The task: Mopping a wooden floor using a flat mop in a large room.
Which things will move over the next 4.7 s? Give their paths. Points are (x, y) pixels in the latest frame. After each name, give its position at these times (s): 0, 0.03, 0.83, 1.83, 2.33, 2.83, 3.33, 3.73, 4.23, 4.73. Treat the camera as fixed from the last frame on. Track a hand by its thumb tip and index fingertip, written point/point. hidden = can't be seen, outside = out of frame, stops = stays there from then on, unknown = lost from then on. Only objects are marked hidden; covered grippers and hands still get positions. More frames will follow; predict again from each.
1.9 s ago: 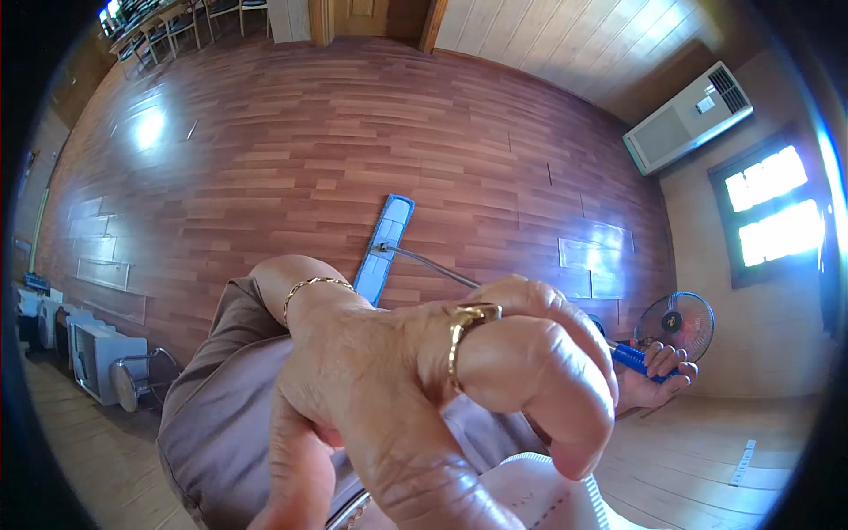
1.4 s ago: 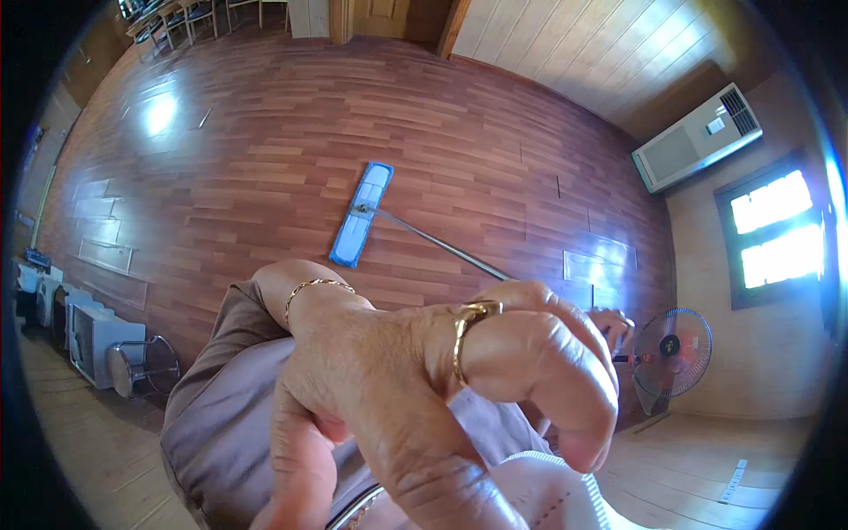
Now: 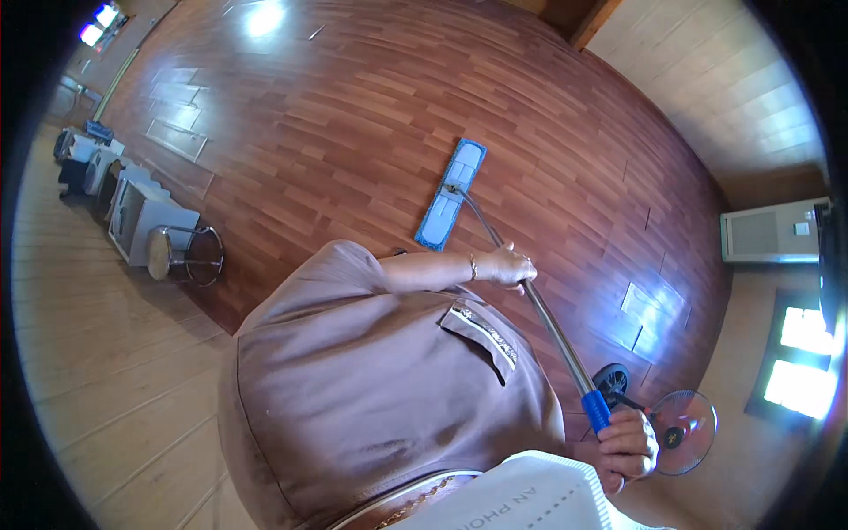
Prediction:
blue flat mop with metal handle: (452, 191) (448, 186) (309, 213) (317, 202) (384, 217) (424, 210) (476, 225) (593, 302) (601, 409) (558, 455)
left hand: (521, 295)/(522, 284) (518, 289)/(518, 278) (408, 236)/(402, 231) (396, 238)/(389, 235) (430, 270)/(434, 262) (155, 389)/(81, 285) (164, 339)/(150, 310) (405, 359)/(404, 319) (554, 380)/(556, 358) (555, 395)/(556, 386)
right hand: (611, 474)/(608, 461) (610, 467)/(608, 452) (580, 314)/(553, 289) (467, 434)/(468, 375) (321, 513)/(314, 468) (309, 266)/(326, 246) (367, 245)/(375, 240) (481, 274)/(486, 271) (530, 349)/(535, 350) (514, 389)/(517, 393)

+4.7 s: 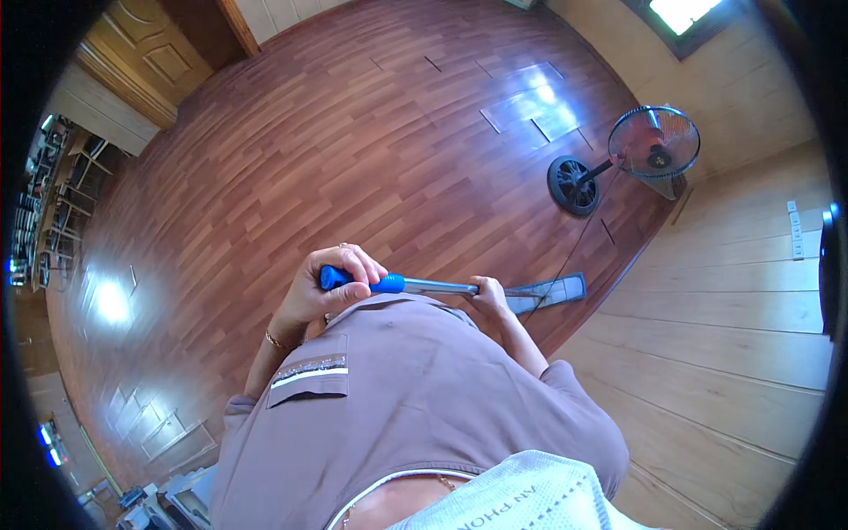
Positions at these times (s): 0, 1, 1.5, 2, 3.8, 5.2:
blue flat mop with metal handle: (537, 294) (329, 196) (193, 269) (202, 216) (239, 115) (173, 242)
left hand: (371, 293)/(368, 286) (227, 387)/(192, 360) (171, 473)/(133, 453) (166, 410)/(138, 392) (237, 57)/(213, 78) (262, 165)/(258, 171)
right hand: (463, 292)/(471, 290) (333, 253)/(328, 242) (238, 321)/(233, 315) (245, 272)/(244, 268) (301, 119)/(305, 114) (219, 43)/(218, 41)

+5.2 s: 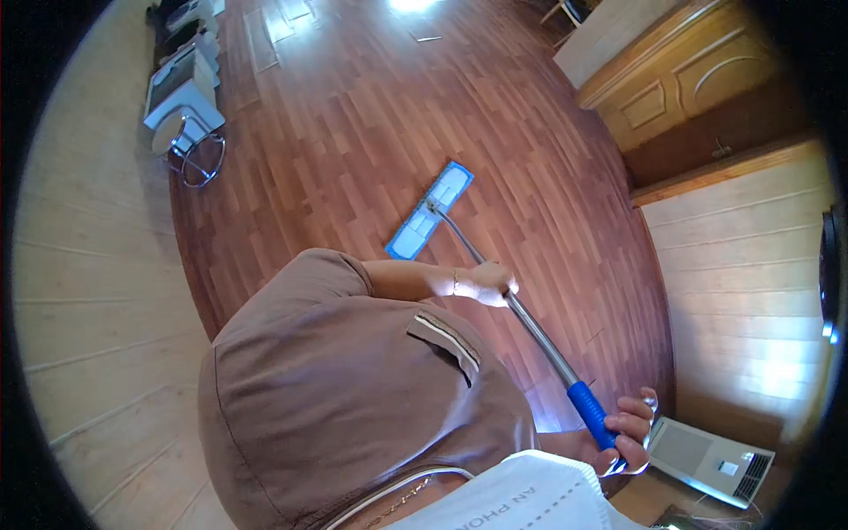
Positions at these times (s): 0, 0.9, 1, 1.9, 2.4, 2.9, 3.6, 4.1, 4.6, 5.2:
blue flat mop with metal handle: (432, 208) (225, 204) (227, 200) (513, 186) (577, 244) (548, 142) (412, 45) (321, 59) (315, 86) (485, 85)
left hand: (503, 302)/(497, 297) (320, 224)/(310, 228) (322, 223)/(311, 227) (490, 298)/(492, 292) (524, 338)/(525, 333) (529, 237)/(528, 232) (447, 125)/(447, 122) (379, 120)/(372, 119) (373, 145)/(367, 145) (500, 175)/(483, 168)
right hand: (613, 457)/(623, 441) (379, 262)/(380, 241) (381, 257)/(384, 235) (579, 450)/(584, 428) (591, 453)/(606, 451) (609, 283)/(609, 283) (485, 125)/(489, 120) (430, 100)/(432, 94) (466, 124)/(470, 120) (600, 131)/(610, 125)

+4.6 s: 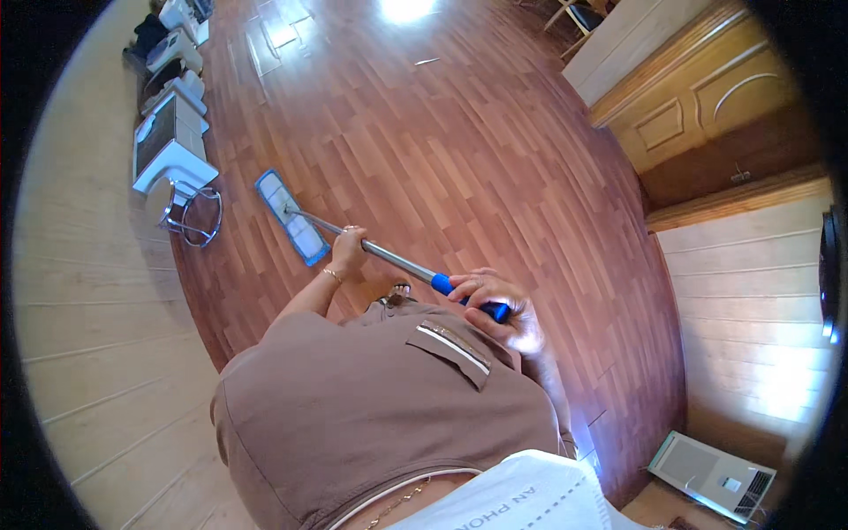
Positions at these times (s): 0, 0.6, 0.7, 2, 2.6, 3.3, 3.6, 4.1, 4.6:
blue flat mop with metal handle: (290, 212) (493, 248) (511, 260) (569, 308) (621, 397) (596, 469) (581, 479) (625, 465) (665, 414)
left hand: (371, 243)/(365, 243) (510, 296)/(492, 290) (518, 297)/(501, 294) (415, 368)/(402, 346) (579, 420)/(582, 408) (611, 440)/(639, 429) (617, 439)/(620, 437) (655, 444)/(657, 440) (666, 425)/(672, 418)
right hand: (469, 316)/(473, 313) (590, 475)/(612, 450) (580, 491)/(610, 458) (457, 277)/(465, 276) (542, 345)/(546, 345) (562, 428)/(563, 431) (548, 438)/(547, 441) (589, 435)/(588, 441) (617, 392)/(620, 398)

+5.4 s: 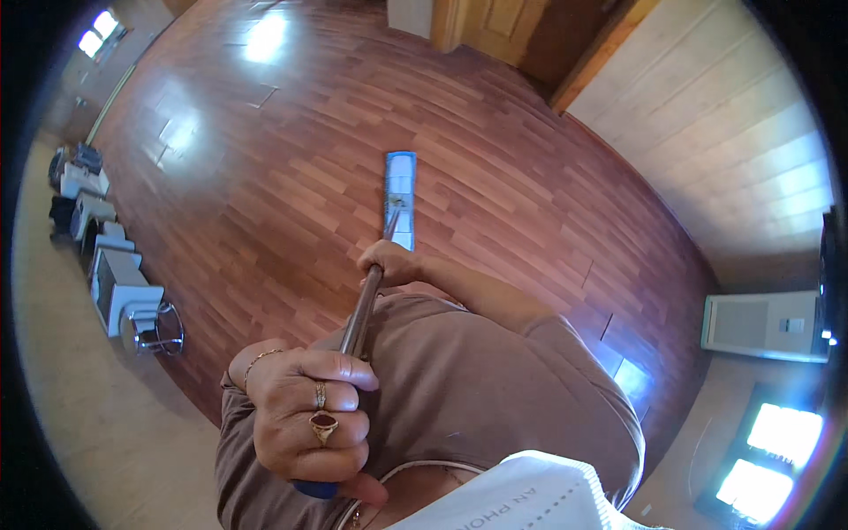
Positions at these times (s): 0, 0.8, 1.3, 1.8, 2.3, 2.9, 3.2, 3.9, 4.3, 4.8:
blue flat mop with metal handle: (399, 203) (397, 181) (556, 193) (624, 272) (605, 326) (500, 250) (371, 242) (280, 239) (282, 220) (288, 197)
left hand: (389, 489)/(346, 440) (363, 397)/(329, 368) (491, 305)/(485, 290) (557, 304)/(559, 295) (544, 315)/(550, 307) (488, 402)/(459, 390) (435, 466)/(398, 432) (405, 262)/(392, 258) (432, 265)/(421, 259) (444, 247)/(437, 240)
right hand: (364, 286)/(376, 272) (359, 253)/(362, 247) (485, 228)/(495, 226) (561, 275)/(562, 281) (547, 307)/(551, 307) (464, 269)/(480, 266) (389, 282)/(386, 260) (391, 415)/(392, 380) (459, 403)/(480, 374) (522, 350)/(536, 318)

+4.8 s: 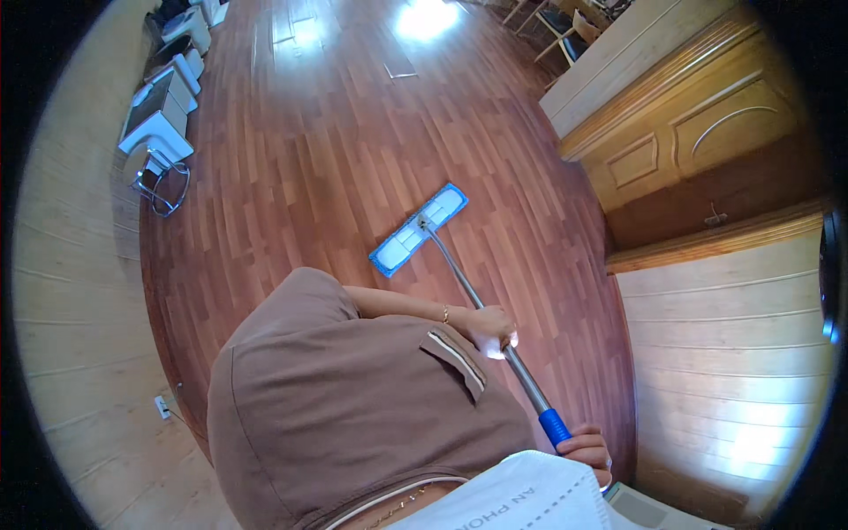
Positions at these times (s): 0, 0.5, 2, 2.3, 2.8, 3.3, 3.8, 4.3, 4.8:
blue flat mop with metal handle: (421, 227) (453, 180) (490, 81) (525, 124) (564, 257) (590, 234) (554, 135) (482, 75) (461, 97)
left hand: (497, 353)/(495, 345) (502, 281)/(502, 273) (490, 181)/(497, 181) (515, 250)/(517, 244) (496, 392)/(504, 391) (537, 328)/(540, 327) (534, 223)/(533, 216) (479, 161)/(475, 153) (463, 182)/(454, 173)
right hand: (566, 486)/(577, 469) (567, 372)/(575, 360) (518, 199)/(527, 196) (576, 287)/(590, 290) (529, 483)/(535, 480) (555, 334)/(549, 341) (551, 230)/(557, 221) (505, 167)/(505, 168) (523, 195)/(519, 196)

